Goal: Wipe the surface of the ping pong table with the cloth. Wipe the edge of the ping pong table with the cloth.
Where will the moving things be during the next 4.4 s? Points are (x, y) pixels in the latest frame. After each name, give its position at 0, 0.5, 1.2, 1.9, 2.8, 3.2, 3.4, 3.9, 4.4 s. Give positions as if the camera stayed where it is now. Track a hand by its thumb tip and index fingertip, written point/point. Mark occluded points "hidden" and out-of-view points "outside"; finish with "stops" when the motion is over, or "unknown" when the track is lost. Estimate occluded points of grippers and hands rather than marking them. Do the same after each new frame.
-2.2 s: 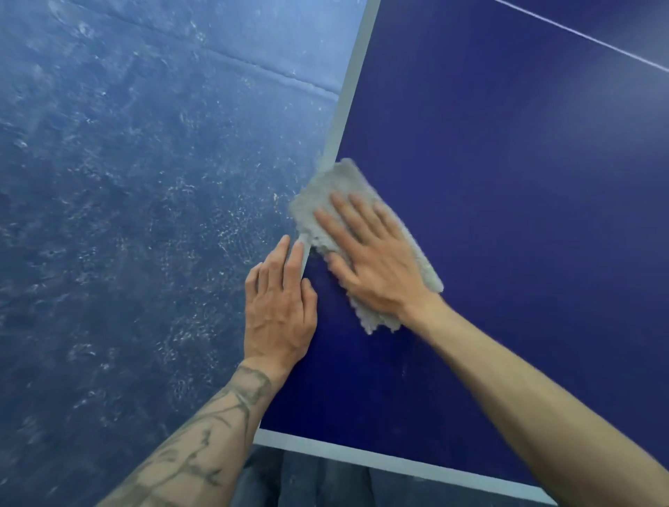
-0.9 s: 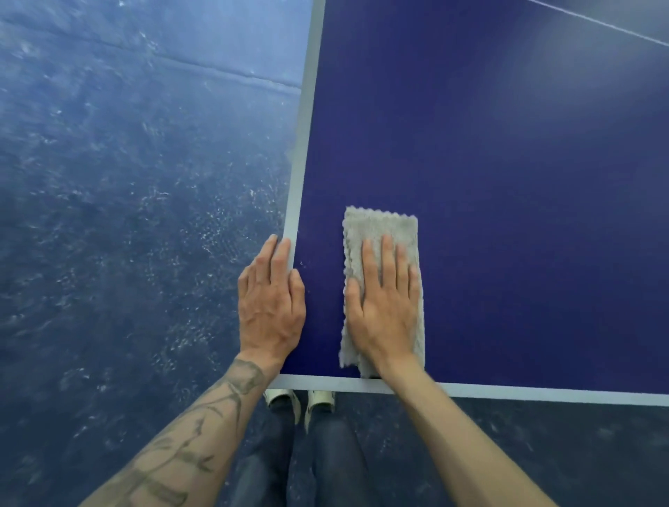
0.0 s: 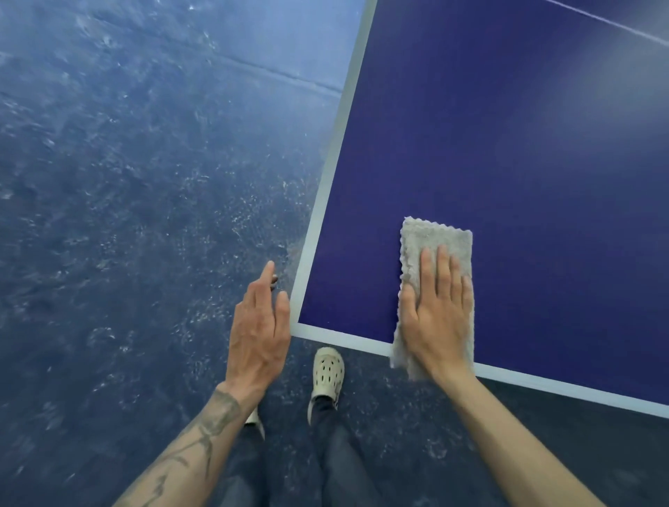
grey cleaning cloth: (435, 297) (319, 281) (220, 376) (345, 415) (457, 460) (373, 423) (347, 413) (306, 355) (331, 354)
left hand: (279, 294)/(271, 266) (265, 287)/(278, 285) (207, 359)/(202, 374) (335, 409)/(323, 414) (487, 405)/(490, 425) (430, 384)/(429, 410) (385, 388)/(389, 403) (421, 336)/(437, 338) (458, 359)/(482, 352)
right hand: (412, 284)/(432, 248) (291, 272)/(311, 232) (235, 394)/(273, 349) (351, 425)/(359, 430) (441, 464)/(457, 456) (373, 429)/(384, 409) (346, 404)/(364, 385) (293, 350)/(312, 355) (326, 351)/(338, 347)

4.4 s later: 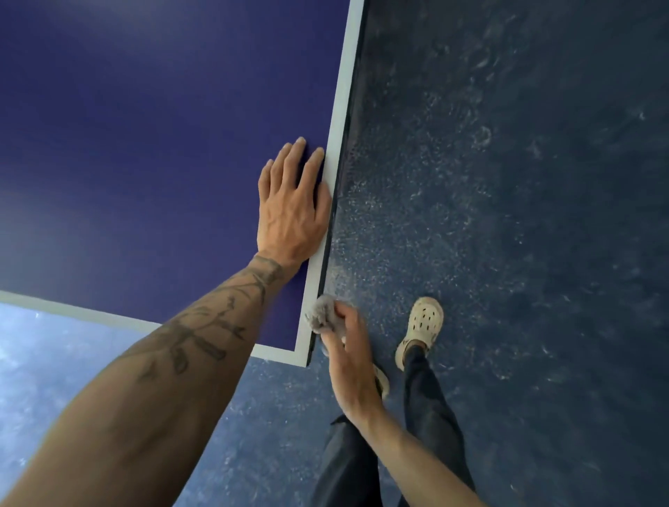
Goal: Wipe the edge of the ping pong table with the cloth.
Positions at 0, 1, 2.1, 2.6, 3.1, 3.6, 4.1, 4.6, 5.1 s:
grey cleaning cloth: (326, 316) (343, 238) (373, 46) outside outside outside outside outside outside
left hand: (319, 180)/(313, 151) (314, 181)/(312, 147) outside outside outside outside outside outside outside
right hand: (320, 324)/(321, 306) (335, 239)/(337, 237) (366, 48)/(368, 46) outside outside outside outside outside outside

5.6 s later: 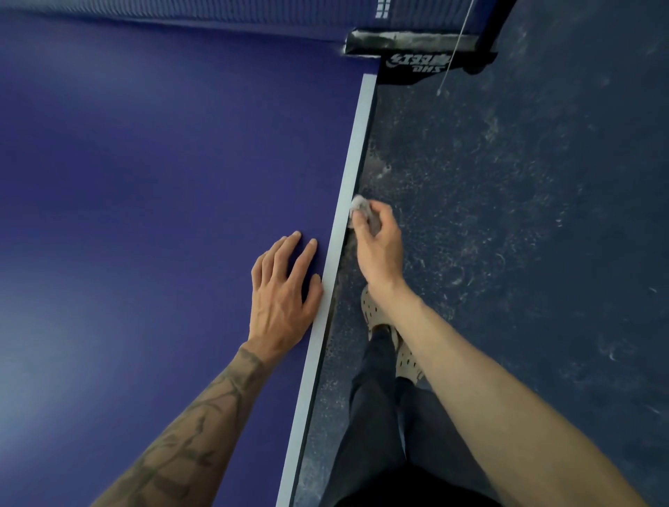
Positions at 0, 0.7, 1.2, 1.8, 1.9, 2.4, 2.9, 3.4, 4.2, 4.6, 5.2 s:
grey cleaning cloth: (363, 214) (370, 188) (384, 112) outside outside outside outside outside outside outside outside
left hand: (310, 270)/(307, 237) (350, 110)/(339, 81) (349, 109)/(338, 79) outside outside outside outside outside outside outside outside
right hand: (357, 208)/(359, 206) (363, 186)/(365, 183) (382, 111)/(382, 108) outside outside outside outside outside outside outside outside

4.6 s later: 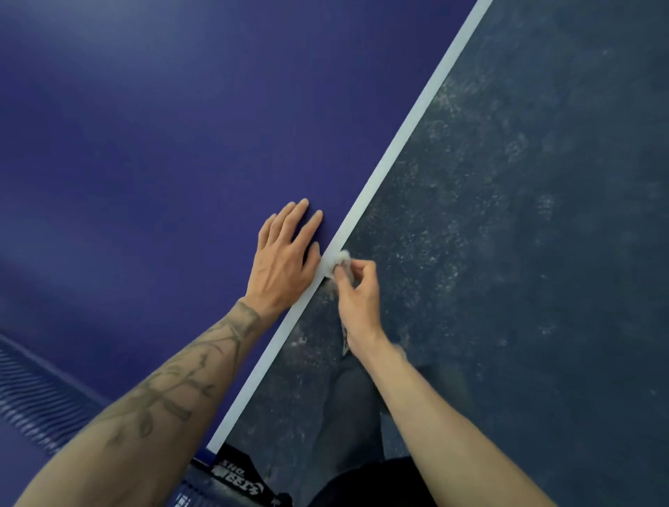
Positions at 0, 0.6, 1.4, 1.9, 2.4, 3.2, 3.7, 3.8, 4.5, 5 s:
grey cleaning cloth: (340, 267) (380, 209) (413, 154) (422, 136) (456, 79) outside outside outside outside outside
left hand: (311, 240)/(313, 209) (400, 112)/(404, 83) (392, 112)/(401, 78) (394, 112)/(403, 78) (428, 30)/(435, 1) outside outside outside outside outside
right hand: (339, 264)/(342, 266) (377, 207)/(379, 207) (407, 153)/(412, 149) (420, 133)/(422, 134) (455, 65)/(454, 74) outside outside outside outside outside

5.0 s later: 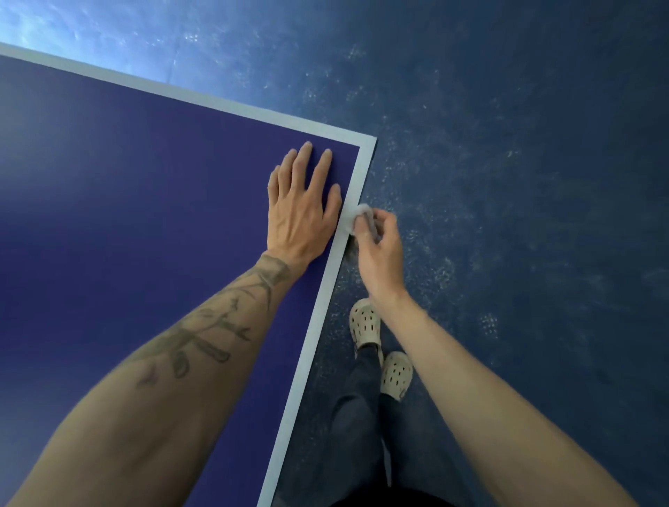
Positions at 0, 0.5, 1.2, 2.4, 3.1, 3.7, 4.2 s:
grey cleaning cloth: (362, 222) (375, 179) (386, 133) (282, 106) (170, 80) (96, 64) (52, 50)
left hand: (332, 184)/(321, 149) (333, 182)/(320, 143) (327, 182)/(319, 143) (204, 115)/(167, 115) (134, 98)/(101, 105) (98, 97)/(66, 105) (95, 97)/(63, 105)
right hand: (358, 215)/(361, 212) (375, 170)/(375, 170) (380, 135)/(380, 129) (279, 111)/(274, 110) (164, 84)/(157, 78) (90, 66)/(85, 63) (50, 50)/(42, 46)

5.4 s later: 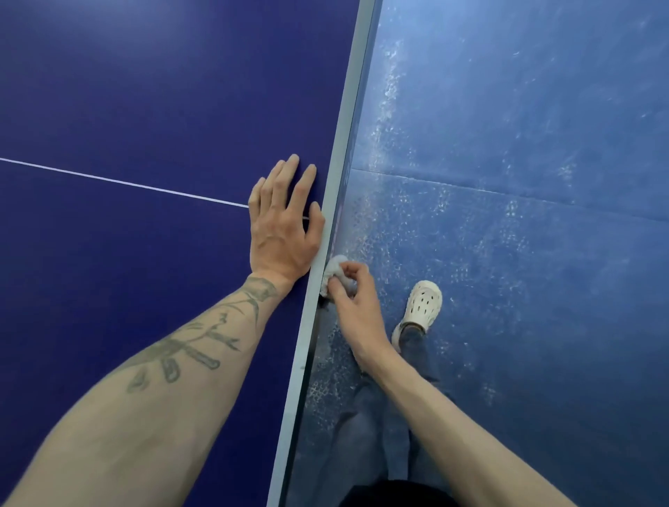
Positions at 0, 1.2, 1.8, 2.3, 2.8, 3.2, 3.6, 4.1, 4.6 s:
grey cleaning cloth: (337, 276) (359, 156) (385, 19) outside outside outside outside outside outside
left hand: (309, 200)/(305, 163) (324, 151)/(310, 140) outside outside outside outside outside outside outside
right hand: (331, 279)/(334, 271) (357, 149)/(359, 142) (384, 13)/(387, 2) outside outside outside outside outside outside

